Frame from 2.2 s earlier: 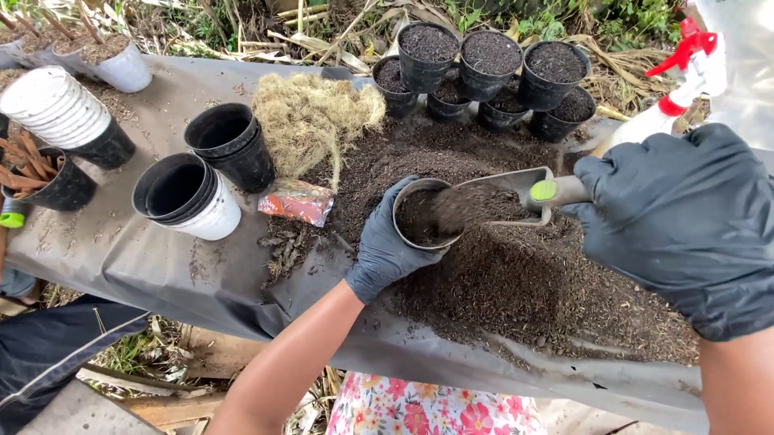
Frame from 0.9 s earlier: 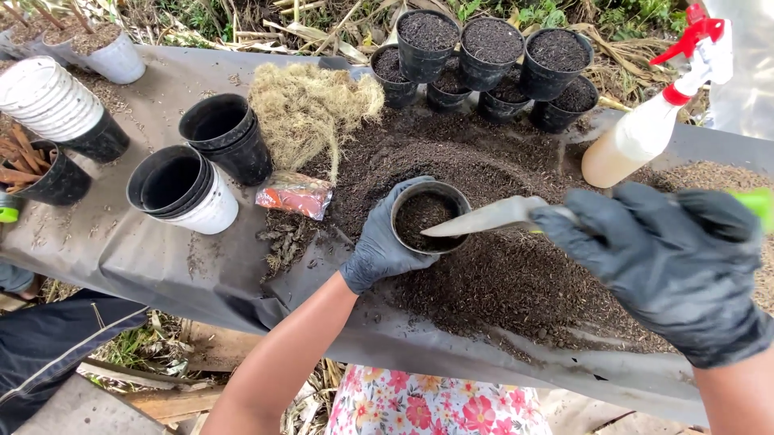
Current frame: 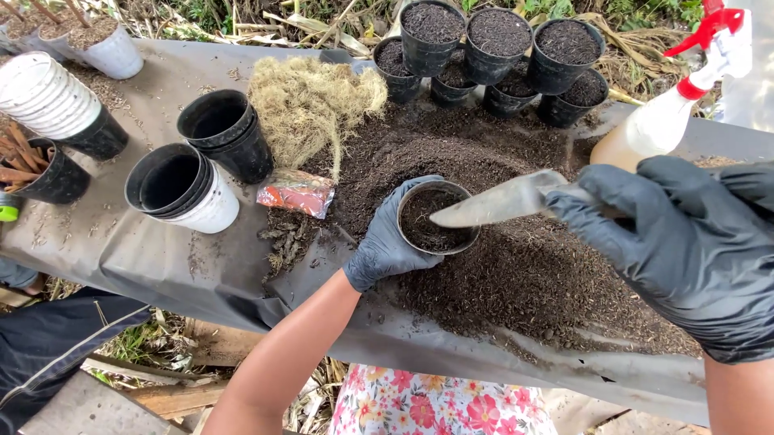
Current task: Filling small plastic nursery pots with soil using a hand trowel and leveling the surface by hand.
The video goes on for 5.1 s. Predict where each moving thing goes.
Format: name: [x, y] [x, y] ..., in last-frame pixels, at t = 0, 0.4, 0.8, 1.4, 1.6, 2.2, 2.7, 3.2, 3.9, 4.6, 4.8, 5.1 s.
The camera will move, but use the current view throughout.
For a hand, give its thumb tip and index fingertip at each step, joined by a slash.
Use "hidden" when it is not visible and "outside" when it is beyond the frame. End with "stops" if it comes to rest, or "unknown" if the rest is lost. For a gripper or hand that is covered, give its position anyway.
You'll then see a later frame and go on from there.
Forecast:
small black plastic pot: [438, 219] [436, 216] [433, 215] [434, 215] [432, 214] [438, 210] [443, 212] [456, 211] stops
hand trowel with grey and green handle: [538, 195] [506, 196] [504, 203] [529, 210] [535, 191] [556, 215] stops
small tuft of pale fiber: hidden hidden hidden hidden hidden hidden hidden hidden hidden [435, 122] [460, 211] [446, 220]
left hand: [453, 246]/[444, 181] [447, 245]/[440, 180] [446, 244]/[437, 176] [447, 246]/[438, 179] [448, 245]/[438, 180] [453, 243]/[430, 175] [440, 256]/[420, 162] [327, 97]/[329, 83] [293, 46]/[300, 45] [434, 114]/[438, 114] [464, 204]/[471, 202] [441, 214]/[448, 204]
right hand: [581, 219]/[597, 175] [524, 195]/[553, 182] [550, 217]/[550, 193] [548, 221]/[575, 204] [561, 194]/[590, 198] [580, 241]/[579, 216] [610, 229]/[624, 200] [611, 228]/[612, 222] [597, 233]/[600, 226] stops

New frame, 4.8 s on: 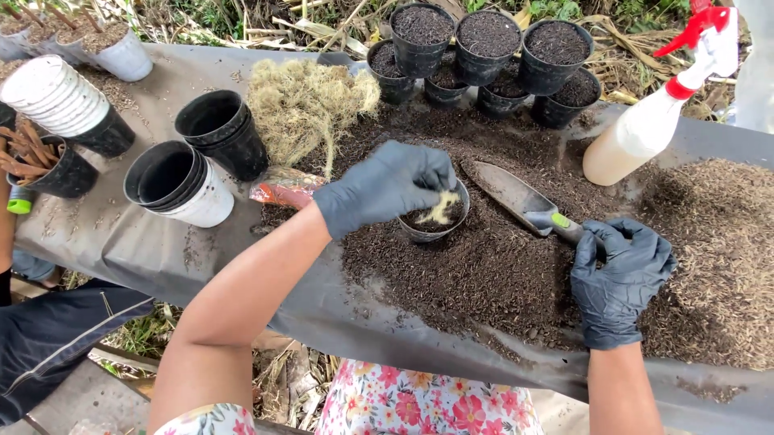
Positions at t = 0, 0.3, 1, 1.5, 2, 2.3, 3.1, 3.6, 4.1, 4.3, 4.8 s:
small black plastic pot: [435, 214] [435, 214] [435, 214] [418, 201] [362, 176] [349, 175] [368, 185] [369, 186] [362, 184] [360, 184] [342, 178]
hand trowel with grey and green handle: [541, 214] [541, 214] [541, 214] [542, 212] [568, 154] [495, 137] [545, 184] [612, 232] [567, 197] [593, 233] [521, 341]
small tuft of pale fiber: [440, 208] [431, 217] [420, 210] [418, 199] [360, 176] [346, 174] [367, 186] [367, 186] [361, 185] [359, 184] [343, 181]
left hand: [444, 201]/[450, 198] [426, 212]/[434, 202] [411, 191]/[408, 212] [417, 250]/[396, 154] [387, 199]/[349, 151] [323, 170]/[321, 155] [400, 212]/[346, 157] [404, 207]/[349, 155] [398, 205]/[341, 156] [396, 207]/[339, 155] [383, 197]/[317, 154]
right hand: [588, 237]/[591, 229] [586, 236]/[588, 229] [582, 237]/[588, 226] [566, 233]/[582, 221] [568, 167]/[581, 146] [508, 151]/[503, 131] [562, 196]/[555, 178] [610, 250]/[622, 256] [577, 223]/[594, 208] [579, 250]/[617, 234] [514, 356]/[526, 307]

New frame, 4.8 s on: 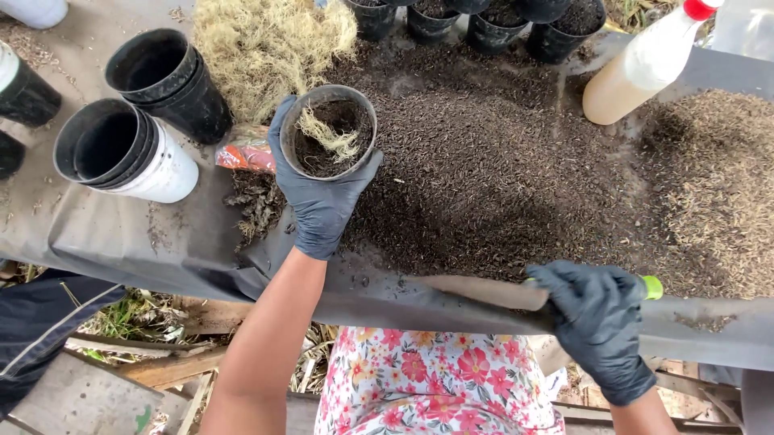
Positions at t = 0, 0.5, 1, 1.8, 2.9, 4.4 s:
small black plastic pot: [328, 133] [319, 132] [294, 131] [294, 129] [365, 144] [352, 140]
hand trowel with grey and green handle: [526, 295] [516, 191] [414, 262] [380, 193] [550, 246] [595, 147]
small tuft of pale fiber: [328, 137] [318, 134] [290, 133] [291, 131] [365, 147] [350, 141]
left hand: [376, 153]/[292, 105] [368, 153]/[276, 105] [351, 142]/[242, 108] [357, 136]/[243, 104] [403, 172]/[341, 109] [390, 173]/[323, 105]
right hand: [518, 309]/[531, 261] [532, 202]/[534, 183] [439, 267]/[445, 259] [389, 236]/[402, 193] [603, 255]/[554, 218] [585, 183]/[600, 196]

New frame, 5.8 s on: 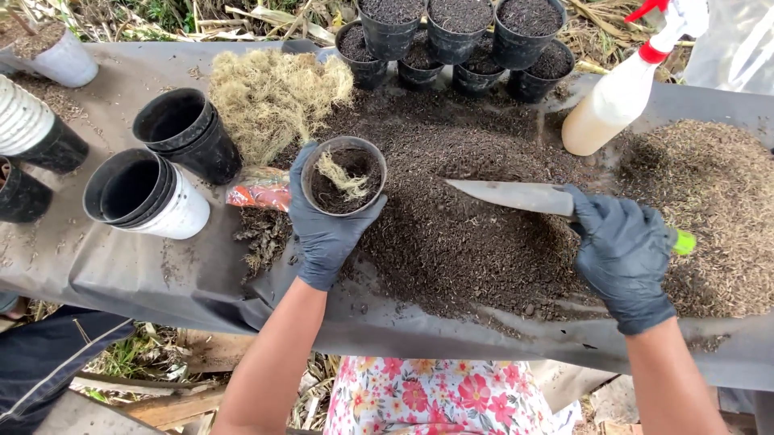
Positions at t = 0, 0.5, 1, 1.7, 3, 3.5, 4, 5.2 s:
small black plastic pot: [343, 176] [377, 191] [391, 195] [390, 194] [380, 185] [378, 185] [385, 188] [389, 190]
hand trowel with grey and green handle: [556, 201] [635, 228] [531, 208] [536, 213] [486, 147] [474, 160] [495, 140] [556, 193]
small tuft of pale fiber: [341, 178] [372, 190] [386, 193] [384, 193] hidden hidden hidden hidden
left hand: [381, 199]/[317, 147] [405, 218]/[360, 155] [416, 221]/[374, 158] [416, 225]/[369, 155] [413, 209]/[368, 154] [408, 205]/[364, 155] [411, 214]/[374, 157] [411, 219]/[383, 168]
right hand: [599, 228]/[571, 181] [673, 236]/[678, 239] [536, 206]/[558, 225] [579, 231]/[585, 212] [590, 136]/[572, 97] [597, 115]/[627, 123] [580, 103]/[616, 157] [613, 202]/[622, 174]

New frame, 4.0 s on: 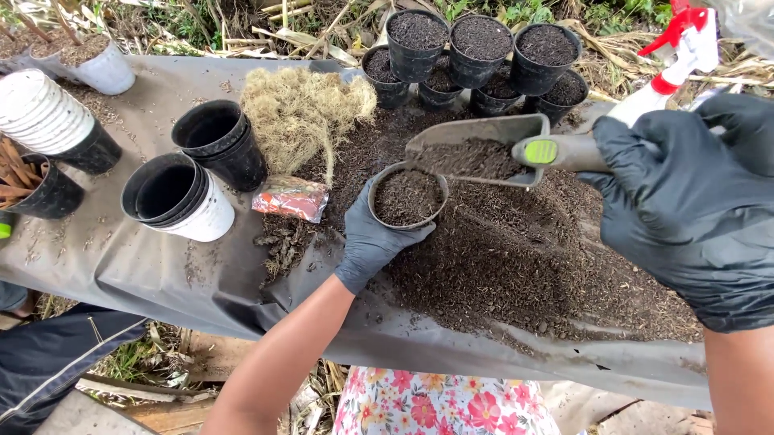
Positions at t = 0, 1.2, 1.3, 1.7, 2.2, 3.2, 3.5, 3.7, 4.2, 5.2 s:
small black plastic pot: [408, 197] [410, 200] [409, 200] [414, 203] [414, 205] [420, 209] [419, 208] [424, 218] stops
hand trowel with grey and green handle: [526, 151] [575, 207] [569, 211] [579, 191] [559, 177] [513, 216] stops
white spray bottle with red trigger: [647, 100] [647, 100] [647, 100] [647, 100] [647, 100] [630, 112] [648, 116] [667, 131] [606, 316] [538, 357]
left hand: [432, 223]/[398, 168] [431, 229]/[405, 179] [432, 229]/[404, 179] [435, 231]/[404, 175] [435, 242]/[402, 174] [442, 246]/[413, 180] [441, 242]/[404, 184] [438, 250]/[412, 185] [445, 258]/[418, 192] [447, 250]/[419, 190]
right hand: [601, 121]/[635, 173] [629, 219]/[638, 192] [625, 221]/[620, 196] [618, 201]/[631, 183] [604, 184]/[604, 169] [624, 118]/[675, 100] [654, 64]/[699, 51] [691, 62]/[733, 66] [569, 232]/[542, 224] [471, 260]/[466, 247]

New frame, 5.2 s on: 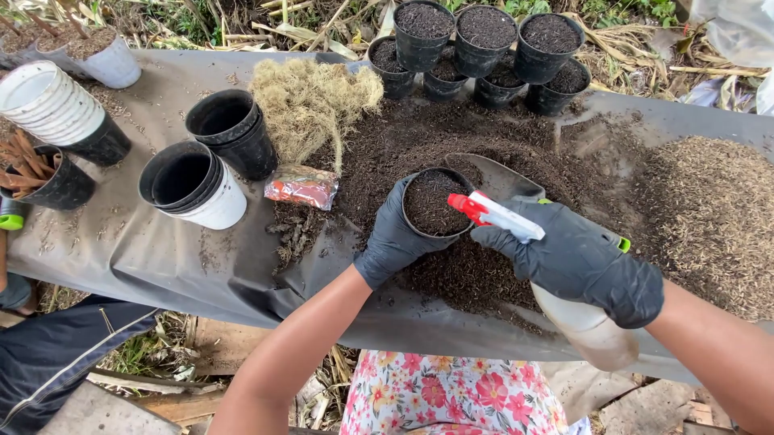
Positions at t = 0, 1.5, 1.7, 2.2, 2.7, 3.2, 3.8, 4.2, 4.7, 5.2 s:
white spray bottle with red trigger: [562, 290] [586, 298] [586, 305] [577, 313] [579, 299] [561, 313] [557, 321] [583, 314] [567, 292] [563, 311]
right hand: [482, 237]/[476, 226] [525, 242]/[511, 220] [517, 256]/[510, 207] [505, 264]/[495, 245] [517, 251]/[508, 211] [495, 265]/[484, 244] [497, 275]/[475, 250] [529, 250]/[520, 203] [504, 230]/[493, 202] [480, 266]/[468, 241]

